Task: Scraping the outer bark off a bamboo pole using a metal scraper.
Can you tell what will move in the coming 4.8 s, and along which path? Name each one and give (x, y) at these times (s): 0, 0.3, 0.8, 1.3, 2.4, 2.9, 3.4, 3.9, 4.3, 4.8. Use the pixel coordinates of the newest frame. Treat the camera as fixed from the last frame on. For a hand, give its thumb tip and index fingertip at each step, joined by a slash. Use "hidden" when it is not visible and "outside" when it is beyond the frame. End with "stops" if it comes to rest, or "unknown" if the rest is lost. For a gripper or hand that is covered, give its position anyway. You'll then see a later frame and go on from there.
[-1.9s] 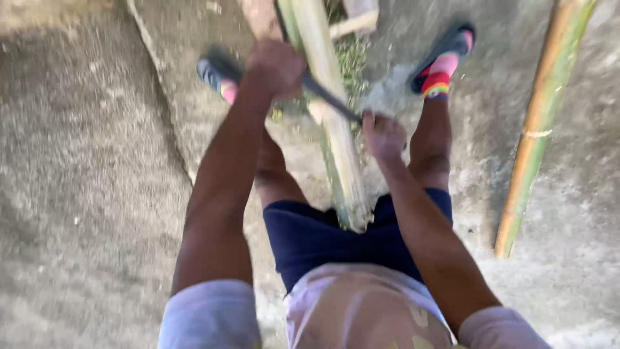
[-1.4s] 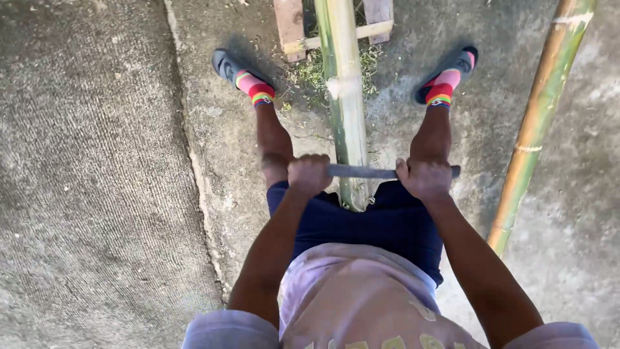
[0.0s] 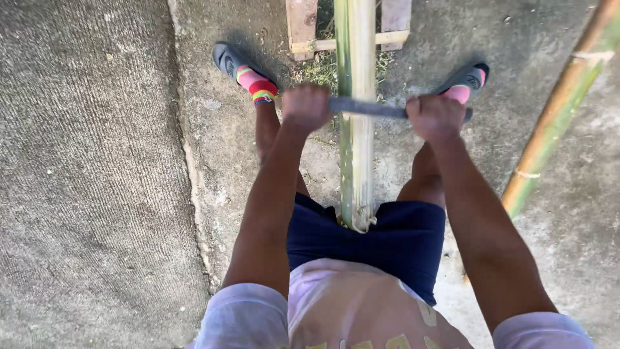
machete with a dark handle: (382, 111) (378, 183) (379, 188) (379, 120) (394, 21) (395, 50) (369, 23) (369, 85) (365, 82) (369, 73)
left hand: (323, 103)/(321, 101) (327, 179)/(324, 175) (329, 185)/(323, 179) (324, 118)/(318, 112) (362, 24)/(335, 18) (362, 52)/(337, 52) (348, 22)/(323, 13) (351, 87)/(336, 78) (361, 151)/(358, 152) (386, 171)/(374, 167)
right hand: (413, 101)/(423, 112) (403, 171)/(407, 178) (403, 177)/(411, 185) (410, 106)/(420, 117) (395, 30)/(409, 34) (383, 55)/(402, 59) (371, 30)/(380, 40) (368, 93)/(383, 103) (372, 87)/(378, 102) (373, 84)/(386, 97)

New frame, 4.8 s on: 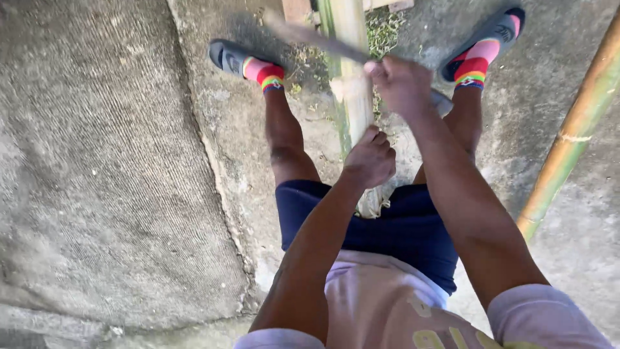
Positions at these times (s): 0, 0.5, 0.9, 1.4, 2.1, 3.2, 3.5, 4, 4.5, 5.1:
machete with a dark handle: (360, 57) (359, 65) (364, 74) (362, 68) (364, 75) (368, 68) (368, 70) (368, 74) (373, 69) (375, 67)
left hand: (391, 165)/(378, 161) (390, 161)/(376, 159) (391, 161)/(378, 159) (393, 162)/(382, 156) (395, 161)/(381, 157) (398, 159)/(397, 147) (396, 163)/(392, 152) (398, 160)/(396, 146) (400, 159)/(393, 151) (406, 162)/(407, 138)
right hand: (365, 71)/(384, 82) (366, 83)/(375, 85) (371, 82)/(380, 97) (368, 84)/(380, 100) (374, 84)/(384, 98) (372, 86)/(382, 101) (374, 84)/(384, 99) stops

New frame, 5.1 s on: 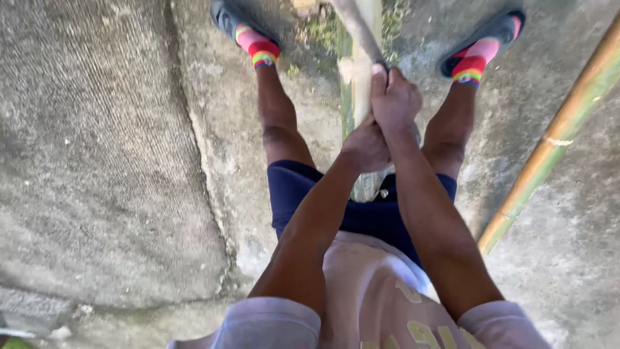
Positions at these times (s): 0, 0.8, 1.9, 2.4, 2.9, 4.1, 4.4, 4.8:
machete with a dark handle: (373, 52) (357, 76) (362, 56) (367, 60) (372, 63) (371, 62) (371, 60) (377, 52)
left hand: (396, 154)/(399, 129) (390, 157)/(393, 138) (391, 155)/(388, 144) (394, 152)/(382, 146) (392, 158)/(378, 154) (394, 157)/(381, 155) stops
right hand: (372, 71)/(381, 83) (365, 85)/(378, 97) (366, 74)/(378, 88) (376, 69)/(388, 80) (374, 76)/(386, 90) (373, 76)/(381, 93) (376, 72)/(385, 92) (382, 67)/(383, 91)

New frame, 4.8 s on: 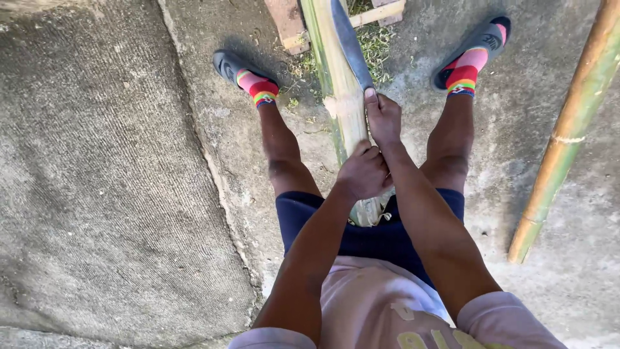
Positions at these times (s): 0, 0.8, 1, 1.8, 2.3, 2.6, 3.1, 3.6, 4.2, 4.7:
machete with a dark handle: (363, 78) (359, 85) (364, 79) (360, 81) (359, 84) (361, 84) (359, 74) (359, 91) stops
left hand: (393, 176)/(379, 175) (391, 174)/(376, 174) (392, 178)/(379, 175) (393, 177)/(381, 170) (393, 174)/(390, 161) (394, 177)/(384, 169) (394, 176)/(386, 168) (391, 174)/(389, 162) (393, 176)/(396, 159) (393, 173)/(396, 155)
right hand: (369, 91)/(374, 112) (367, 95)/(373, 116) (369, 90)/(373, 113) (365, 96)/(374, 112) (367, 96)/(377, 113) (367, 97)/(377, 116) (364, 94)/(375, 109) (366, 102)/(377, 119) (361, 100)/(374, 114) (360, 100)/(376, 114)

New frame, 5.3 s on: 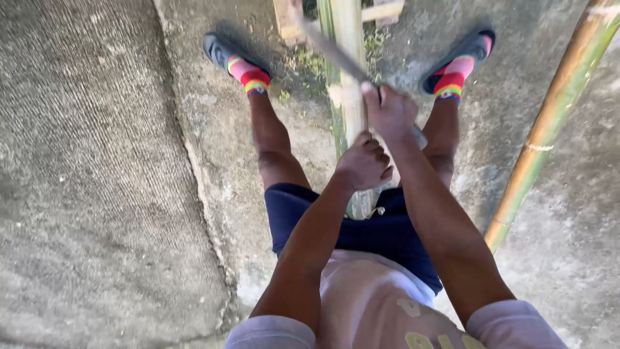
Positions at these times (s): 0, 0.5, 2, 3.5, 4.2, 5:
machete with a dark handle: (359, 75) (363, 76) (392, 2) hidden outside outside
left hand: (391, 166)/(374, 164) (391, 164)/(375, 163) (337, 14)/(324, 19) unknown
right hand: (369, 81)/(382, 96) (367, 81)/(385, 93) (379, 13)/(411, 10) unknown

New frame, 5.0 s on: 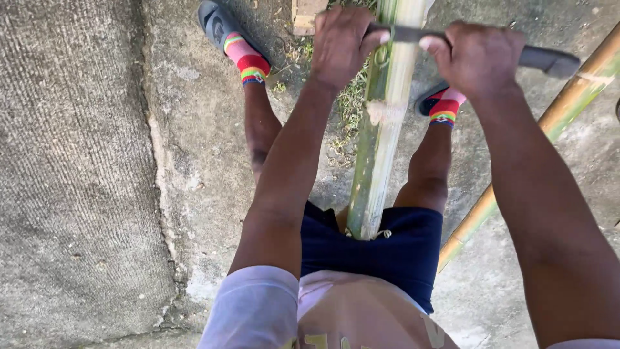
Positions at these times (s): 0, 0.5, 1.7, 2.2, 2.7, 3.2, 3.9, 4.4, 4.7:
machete with a dark handle: (441, 40) (440, 34) (410, 113) (407, 146) (407, 132) (402, 127) (398, 138) (389, 123) (386, 124)
left hand: (390, 36)/(368, 31) (392, 26)/(378, 2) (370, 102)/(351, 87) (336, 147)/(332, 134) (331, 107)/(325, 110) (326, 112)/(320, 114) (330, 109)/(322, 109) (321, 100)/(314, 97) (326, 108)/(317, 98)
right hand: (433, 48)/(457, 57) (432, 47)/(454, 51) (396, 113)/(416, 117) (426, 154)/(437, 134) (440, 142)/(446, 133) (430, 133)/(436, 128) (425, 141)/(430, 140) (419, 130)/(422, 128) (416, 132)/(424, 130)

